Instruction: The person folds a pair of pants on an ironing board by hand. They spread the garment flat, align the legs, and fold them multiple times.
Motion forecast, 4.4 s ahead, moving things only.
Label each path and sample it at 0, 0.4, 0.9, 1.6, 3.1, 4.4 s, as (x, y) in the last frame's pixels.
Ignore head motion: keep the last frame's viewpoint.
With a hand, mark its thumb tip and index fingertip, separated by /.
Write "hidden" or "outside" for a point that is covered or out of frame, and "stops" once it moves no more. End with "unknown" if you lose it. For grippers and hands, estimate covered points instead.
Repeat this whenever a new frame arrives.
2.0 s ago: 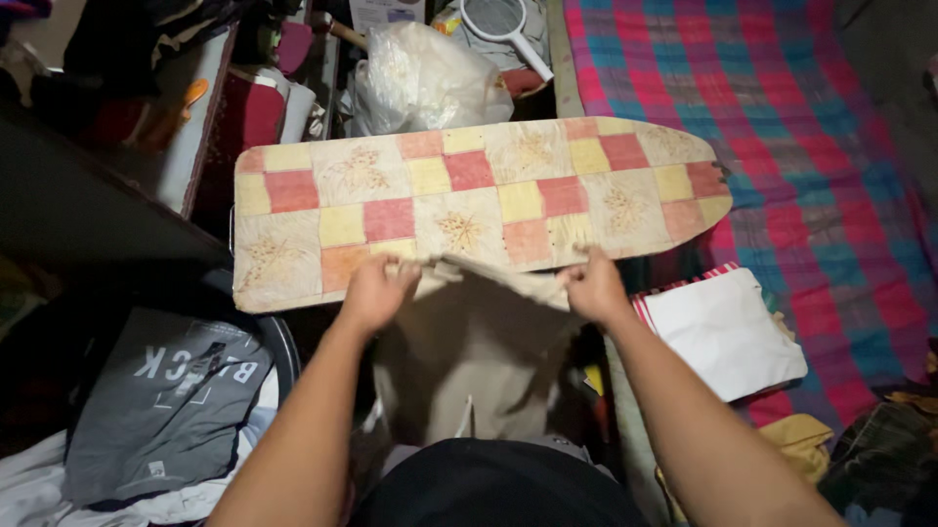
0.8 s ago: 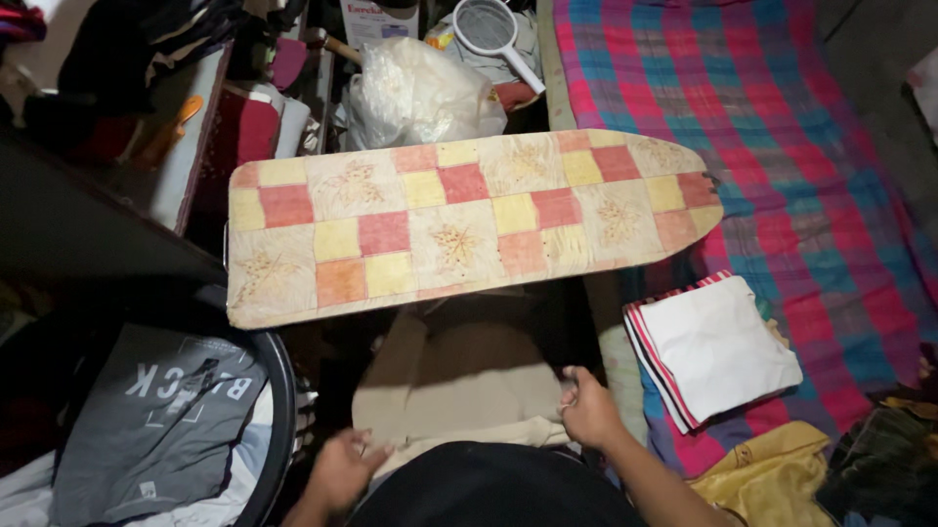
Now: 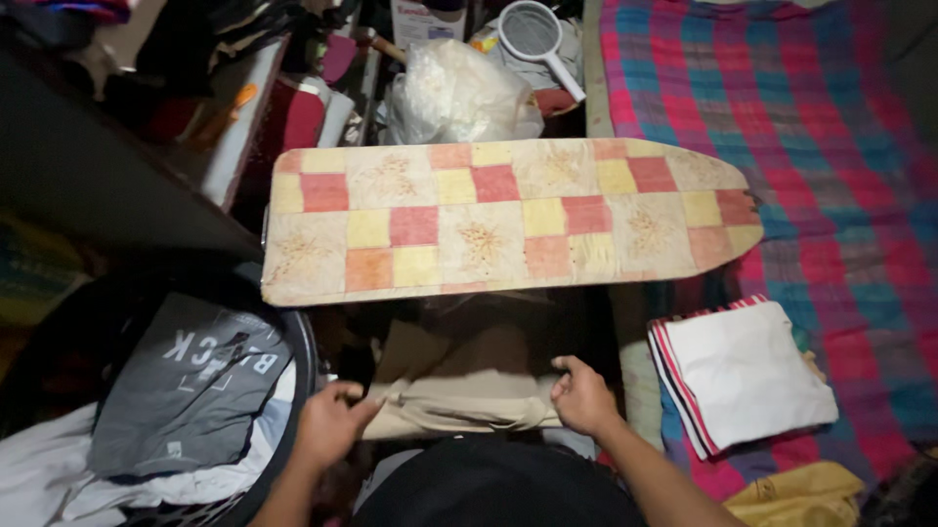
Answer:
beige garment: (460, 384) (461, 390) (466, 381) (454, 380) (450, 344) (613, 309)
left hand: (379, 402)/(360, 397) (389, 364)/(379, 363) (399, 336)/(388, 332) (384, 338)/(372, 331) (393, 286)/(387, 268) (582, 229)/(566, 220)
right hand: (564, 392)/(557, 362) (556, 358)/(556, 325) (561, 361)/(568, 335) (546, 369)/(538, 334) (511, 405)/(519, 356) (669, 365)/(669, 329)

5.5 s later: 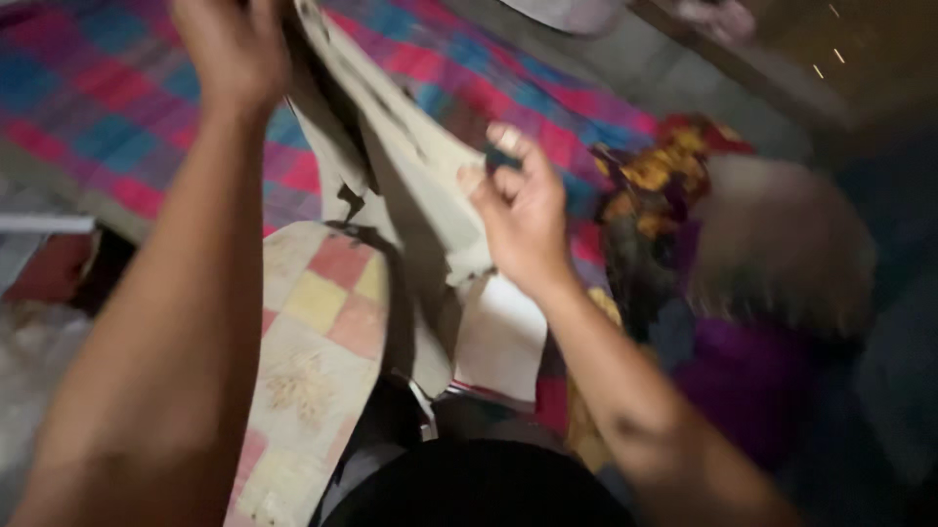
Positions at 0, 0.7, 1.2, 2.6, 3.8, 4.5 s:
beige garment: (410, 198) (305, 311) (260, 373) outside outside outside
left hand: (247, 13)/(234, 2) (137, 321)/(125, 312) (61, 432)/(62, 411) outside outside outside
right hand: (464, 180)/(487, 137) (314, 415)/(301, 361) outside/(238, 506) outside outside outside

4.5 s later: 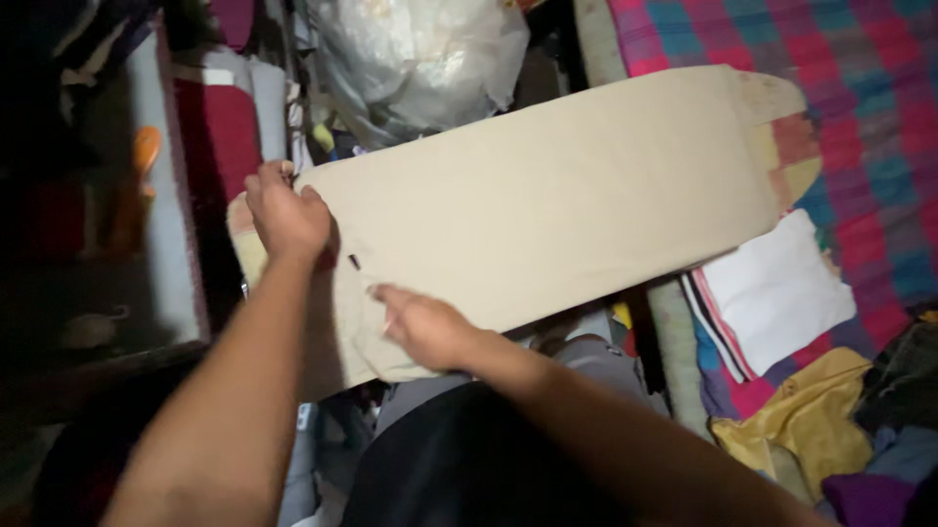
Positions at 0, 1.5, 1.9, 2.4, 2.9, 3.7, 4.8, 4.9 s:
beige garment: (535, 212) (549, 208) (537, 221) (530, 231) (528, 217) (532, 204) (533, 234) (534, 234)
left hand: (307, 194)/(295, 174) (522, 369)/(514, 337) (468, 382)/(466, 358) (522, 351)/(526, 333) (430, 394)/(427, 383) (410, 399)/(405, 400) stops
right hand: (393, 327)/(377, 286) (652, 296)/(635, 260) (714, 290)/(727, 263) (599, 354)/(589, 314) (755, 285)/(765, 259) (776, 242)/(772, 228) (801, 289)/(797, 280) (801, 289)/(798, 280)

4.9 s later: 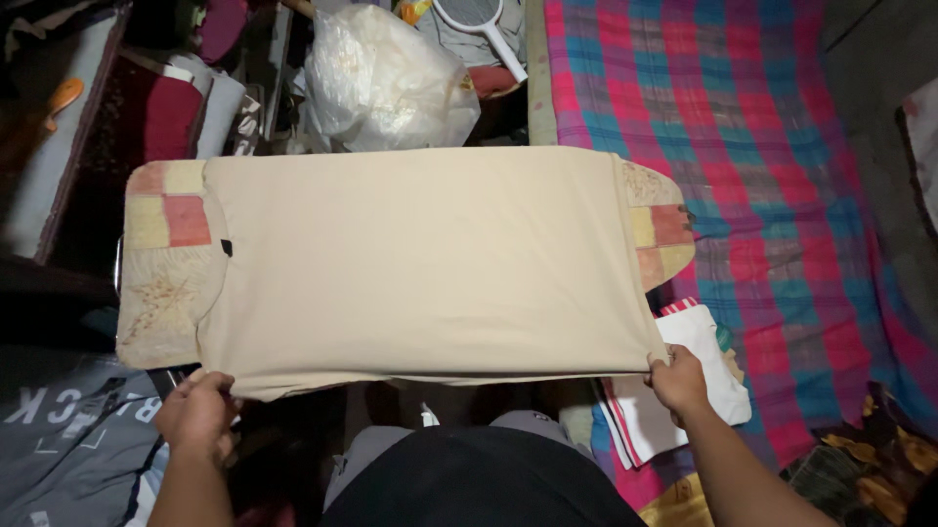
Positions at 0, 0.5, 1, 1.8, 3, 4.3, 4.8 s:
beige garment: (429, 266) (429, 267) (426, 242) (426, 265) stops
left hand: (228, 379)/(223, 372) (234, 380)/(221, 372) (229, 354)/(225, 340) (235, 346)/(226, 305) (444, 265)/(449, 252) (400, 236)/(384, 217) (222, 209)/(212, 180)
right hand: (650, 356)/(654, 350) (646, 361)/(647, 356) (601, 340)/(605, 324) (449, 321)/(451, 284) (579, 214)/(582, 178) (574, 191)/(584, 157) (453, 225)/(464, 188)

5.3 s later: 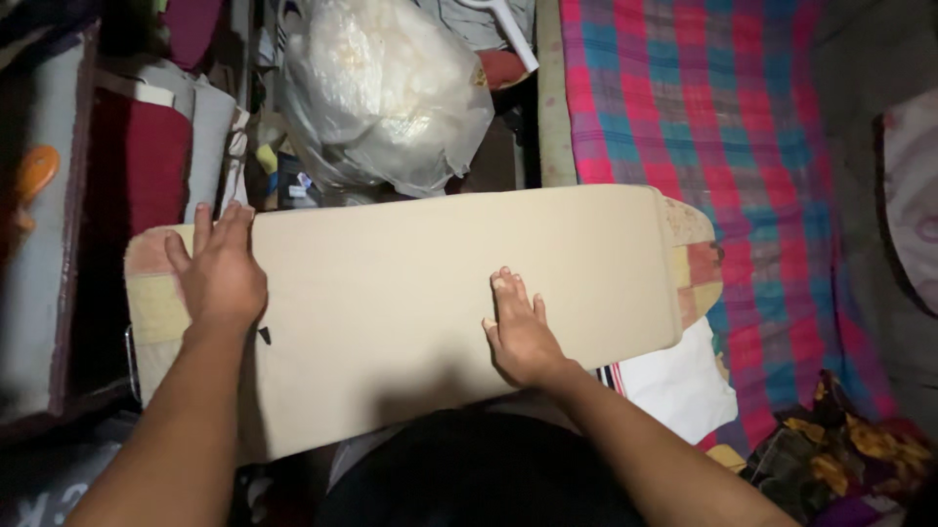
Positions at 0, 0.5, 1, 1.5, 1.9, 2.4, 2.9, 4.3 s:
left hand: (239, 251)/(245, 207) (325, 264)/(333, 218) (267, 247)/(263, 204) (506, 331)/(511, 287) (544, 325)/(536, 278) (560, 317)/(532, 263) (494, 327)/(460, 287) (361, 341)/(366, 307)
right hand: (487, 321)/(500, 274) (481, 319)/(499, 274) (485, 323)/(496, 278) (547, 298)/(551, 255) (689, 285)/(702, 248) (612, 239)/(619, 196) (680, 225)/(695, 192) (482, 351)/(477, 306)

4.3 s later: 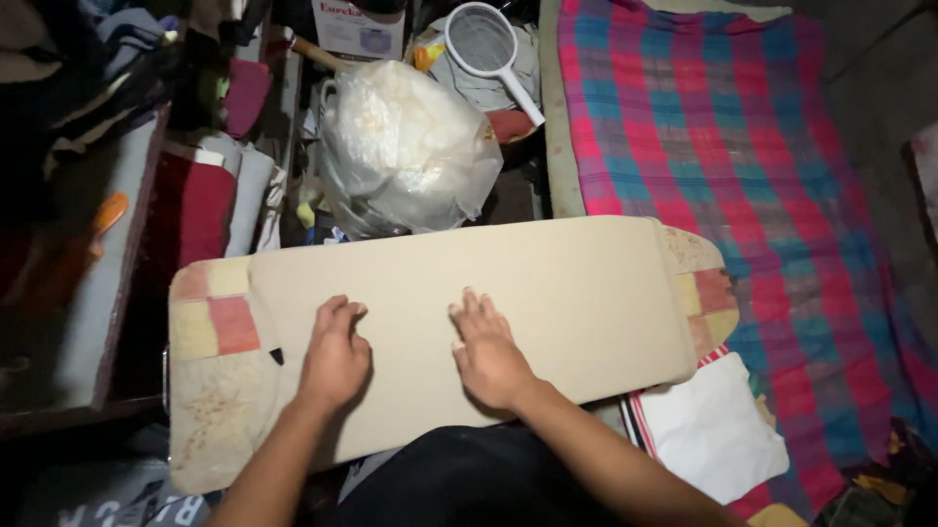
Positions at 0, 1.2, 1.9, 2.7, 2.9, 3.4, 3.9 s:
right hand: (466, 348)/(462, 308) (453, 369)/(449, 315) (460, 370)/(455, 311) (497, 358)/(490, 311) (542, 351)/(541, 309) (562, 327)/(573, 291) (517, 336)/(511, 297)

